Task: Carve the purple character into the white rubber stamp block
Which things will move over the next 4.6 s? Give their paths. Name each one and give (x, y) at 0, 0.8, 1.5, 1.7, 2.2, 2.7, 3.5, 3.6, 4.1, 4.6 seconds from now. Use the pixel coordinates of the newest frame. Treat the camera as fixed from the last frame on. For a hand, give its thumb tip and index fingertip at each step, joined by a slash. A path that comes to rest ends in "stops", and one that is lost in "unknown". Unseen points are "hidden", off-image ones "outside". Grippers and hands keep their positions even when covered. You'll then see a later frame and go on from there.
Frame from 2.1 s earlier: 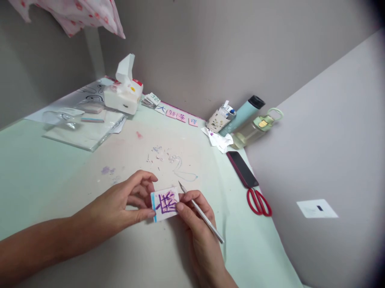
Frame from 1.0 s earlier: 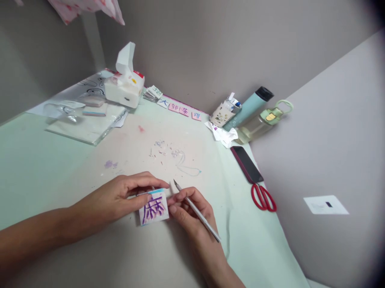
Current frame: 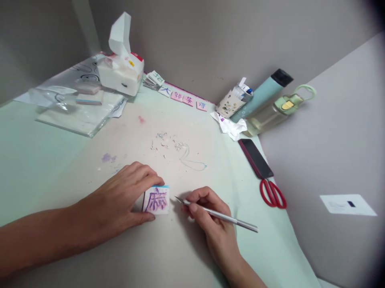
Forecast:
white rubber stamp block with purple character: (157, 201) (157, 202) (157, 202) (157, 202) (157, 203) (158, 204) (160, 208) (160, 209) (156, 203) (159, 204)
silver craft knife: (218, 214) (207, 222) (207, 221) (207, 222) (205, 231) (205, 231) (212, 216) (212, 214) (202, 234) (208, 204)
left hand: (152, 211)/(162, 190) (153, 209)/(166, 190) (154, 207)/(165, 190) (154, 207)/(166, 190) (153, 207)/(163, 191) (152, 209)/(162, 193) (153, 216)/(171, 194) (152, 218)/(171, 195) (149, 207)/(164, 193) (152, 203)/(171, 186)
right hand: (187, 200)/(187, 204) (178, 203)/(181, 213) (178, 203)/(182, 214) (178, 204)/(182, 214) (175, 206)/(180, 219) (175, 207)/(181, 219) (185, 209)/(194, 214) (186, 207)/(195, 212) (173, 212)/(178, 220) (176, 205)/(180, 209)

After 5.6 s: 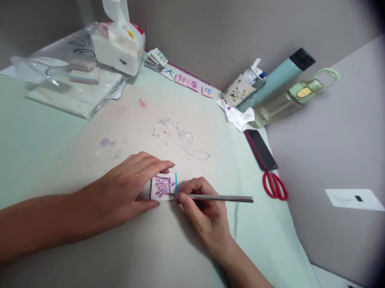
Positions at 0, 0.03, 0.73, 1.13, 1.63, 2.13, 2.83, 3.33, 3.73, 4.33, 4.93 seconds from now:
white rubber stamp block with purple character: (164, 186) (164, 187) (164, 187) (163, 187) (164, 187) (165, 185) (162, 187) (162, 189) (163, 189) (162, 191) (166, 195)
silver craft knife: (212, 197) (212, 198) (211, 206) (211, 209) (211, 211) (210, 222) (211, 226) (212, 219) (211, 222) (211, 219) (226, 216)
left hand: (156, 193)/(173, 169) (156, 193)/(173, 170) (157, 191)/(172, 170) (159, 192)/(171, 170) (160, 192)/(171, 170) (156, 188)/(170, 166) (157, 196)/(175, 170) (156, 193)/(171, 173) (157, 194)/(170, 174) (161, 190)/(171, 183) (163, 190)/(170, 195)
right hand: (178, 192)/(182, 201) (178, 192)/(181, 201) (178, 197)/(180, 207) (178, 199)/(181, 209) (178, 201)/(182, 211) (177, 203)/(180, 214) (182, 201)/(182, 211) (181, 196)/(187, 209) (180, 198)/(185, 212) (180, 200)/(186, 212) (194, 189)/(196, 202)

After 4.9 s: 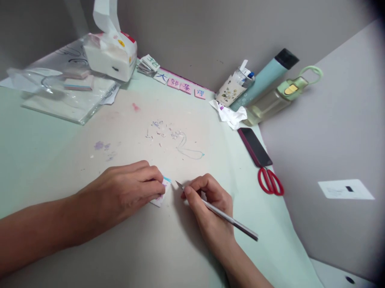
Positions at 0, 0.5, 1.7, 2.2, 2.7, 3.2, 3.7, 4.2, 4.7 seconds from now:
white rubber stamp block with purple character: (159, 194) (160, 195) (159, 194) (158, 194) (157, 195) (153, 194) (152, 190) (155, 197) (157, 197)
silver craft knife: (217, 210) (214, 211) (189, 208) (179, 207) (175, 206) (174, 209) stops
left hand: (156, 189)/(164, 194) (156, 187)/(160, 197) (159, 183)/(155, 193) (160, 182)/(156, 193) (152, 184)/(153, 195) (149, 185)/(149, 195) (143, 160)/(141, 165) (160, 188)/(157, 199) (156, 185)/(154, 197)
right hand: (187, 187)/(189, 199) (185, 187)/(186, 200) (160, 204)/(169, 177) (158, 204)/(165, 180) (158, 205)/(165, 182) (155, 207)/(163, 183) (157, 209)/(166, 185) stops

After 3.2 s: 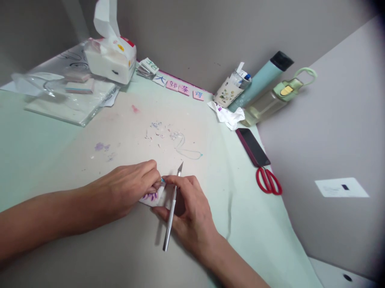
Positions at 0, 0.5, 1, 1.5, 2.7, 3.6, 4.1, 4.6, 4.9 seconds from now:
white rubber stamp block with purple character: (152, 194) (151, 190) (154, 197) (156, 197) hidden (136, 197) (151, 193) stops
silver craft knife: (172, 208) (174, 208) (174, 209) (173, 209) (201, 235) (180, 192) (213, 194) (206, 194) (203, 199)
left hand: (148, 185)/(148, 195) (142, 160)/(140, 165) (159, 187)/(156, 198) (155, 185)/(152, 196) (170, 212)/(174, 203) (149, 179)/(150, 171) (142, 201)/(156, 179) stops
right hand: (154, 207)/(162, 183) (156, 208)/(164, 184) (154, 208)/(164, 185) (153, 209)/(162, 186) (180, 212)/(174, 205) (181, 172)/(161, 206) (208, 179)/(188, 168) (177, 187)/(183, 195) (175, 191)/(181, 198)

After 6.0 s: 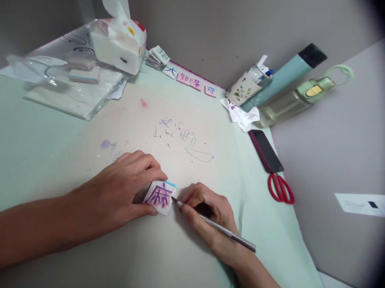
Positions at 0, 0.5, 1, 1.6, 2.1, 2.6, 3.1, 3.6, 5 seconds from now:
white rubber stamp block with purple character: (160, 197) (162, 194) (168, 198) (170, 198) (171, 197) (171, 200) stops
silver craft knife: (214, 224) (213, 226) (216, 218) (215, 217) (212, 229) (223, 213) (220, 229) (216, 233) (220, 214)
left hand: (154, 202)/(165, 184) (156, 201)/(162, 186) (158, 214)/(172, 182) (155, 199)/(164, 188) (156, 202)/(163, 188) (158, 203)/(169, 187) (158, 203)/(170, 186) (159, 200)/(170, 188) (160, 197)/(175, 188)
right hand: (183, 206)/(191, 218) (183, 202)/(191, 216) (185, 194)/(192, 208) (186, 193)/(192, 209) (183, 198)/(187, 214) (190, 194)/(197, 205) (187, 205)/(190, 210) (188, 204)/(189, 213) (192, 191)/(189, 187)

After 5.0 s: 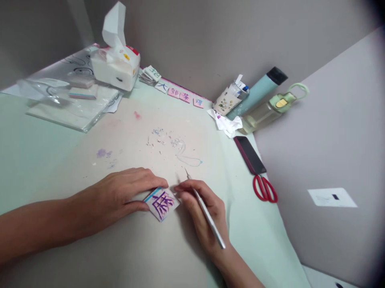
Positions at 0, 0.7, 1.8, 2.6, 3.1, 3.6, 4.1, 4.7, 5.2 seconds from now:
white rubber stamp block with purple character: (162, 203) (171, 196) (164, 224) (159, 247) (165, 215) (166, 192) (161, 211) (157, 194) (157, 189)
silver craft knife: (205, 210) (219, 209) (215, 221) (210, 224) (213, 213) (211, 210) (209, 206) (204, 213) (208, 190)
left hand: (152, 199)/(166, 191) (148, 193)/(161, 167) (155, 214)/(160, 209) (158, 230)/(159, 229) (164, 196)/(164, 198) (156, 209)/(156, 178) (147, 214)/(171, 192) (152, 208)/(158, 173) (147, 199)/(163, 173)
right hand: (180, 192)/(179, 189) (189, 203)/(193, 191) (182, 224)/(189, 206) (178, 230)/(184, 214) (182, 209)/(190, 199) (181, 198)/(189, 192) (180, 195)/(185, 190) (185, 190)/(181, 191) (185, 179)/(182, 185)

